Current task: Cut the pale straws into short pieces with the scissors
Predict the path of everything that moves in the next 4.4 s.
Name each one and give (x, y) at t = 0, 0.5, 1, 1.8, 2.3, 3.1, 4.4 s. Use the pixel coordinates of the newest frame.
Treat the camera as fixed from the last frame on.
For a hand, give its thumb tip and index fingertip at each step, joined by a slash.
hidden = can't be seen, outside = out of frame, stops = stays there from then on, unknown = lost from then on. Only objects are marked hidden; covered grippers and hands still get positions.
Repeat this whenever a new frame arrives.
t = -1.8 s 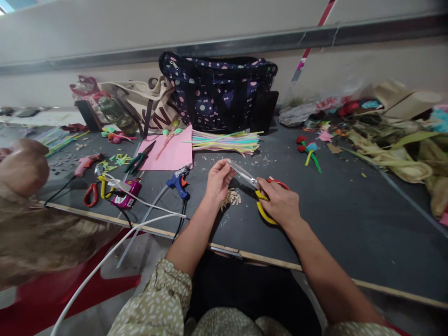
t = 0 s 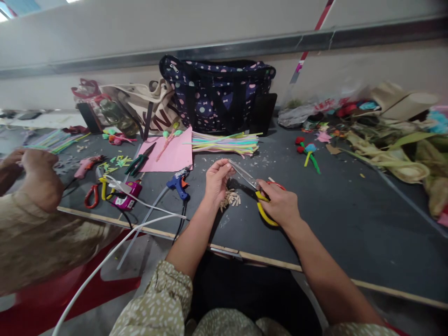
red and yellow handled scissors: (259, 189) (260, 189) (261, 188) (260, 189) (259, 190) (271, 181) (270, 181)
left hand: (232, 165)/(227, 163) (232, 165)/(228, 163) (230, 164)/(226, 162) (231, 165)/(228, 163) (232, 165)/(228, 163) (224, 161)/(221, 162) (235, 161)/(232, 163)
right hand: (263, 194)/(257, 183) (264, 194)/(258, 183) (263, 195)/(259, 182) (264, 194)/(258, 183) (264, 196)/(257, 185) (271, 189)/(270, 180) (273, 187)/(270, 178)

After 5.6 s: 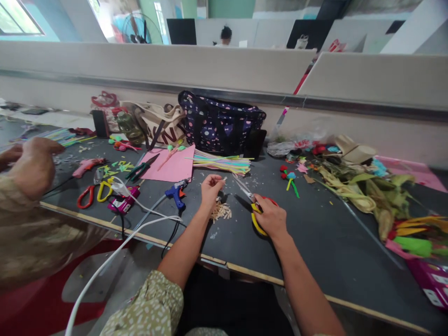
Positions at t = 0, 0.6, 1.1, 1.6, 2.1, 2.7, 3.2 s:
red and yellow handled scissors: (253, 201) (256, 203) (253, 201) (251, 204) (251, 204) (253, 200) (258, 211)
left hand: (225, 181)/(221, 179) (225, 182)/(221, 181) (225, 181)/(222, 179) (227, 183)/(225, 177) (227, 184)/(225, 178) (221, 180)/(221, 176) (213, 199)/(217, 196)
right hand: (258, 206)/(254, 197) (258, 206)/(257, 195) (257, 207)/(253, 197) (253, 207)/(250, 197) (253, 207)/(250, 196) (256, 208)/(255, 194) (259, 220)/(259, 205)

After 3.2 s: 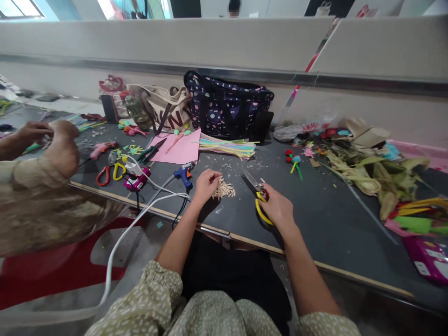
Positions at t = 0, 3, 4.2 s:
red and yellow handled scissors: (260, 191) (259, 206) (296, 208)
left hand: (217, 178)/(222, 176) (258, 183)/(257, 183) (259, 181)/(260, 182)

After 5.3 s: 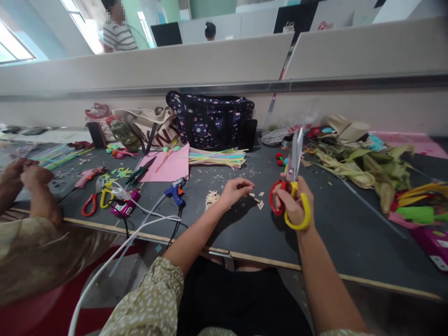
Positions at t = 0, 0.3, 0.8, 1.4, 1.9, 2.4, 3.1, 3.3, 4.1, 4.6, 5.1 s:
red and yellow handled scissors: (292, 179) (263, 183) (252, 191) (252, 191) (252, 192) (251, 192) (253, 188) (253, 189) (250, 192) stops
small pale straw piece: (252, 186) (236, 173) (228, 173) (228, 173) (227, 173) (227, 173) stops
left hand: (254, 189)/(253, 187) (238, 176)/(237, 174) (230, 174)/(228, 172) (231, 175)/(228, 175) (231, 175)/(227, 176) (230, 175)/(226, 176) (228, 173)/(225, 173) (227, 172)/(224, 173) stops
right hand: (278, 191)/(283, 174) (262, 190)/(260, 171) (253, 195)/(250, 184) (253, 195)/(249, 186) (253, 195)/(249, 188) (253, 195)/(249, 189) (254, 193)/(251, 185) (254, 194)/(251, 185) (251, 196)/(247, 187) stops

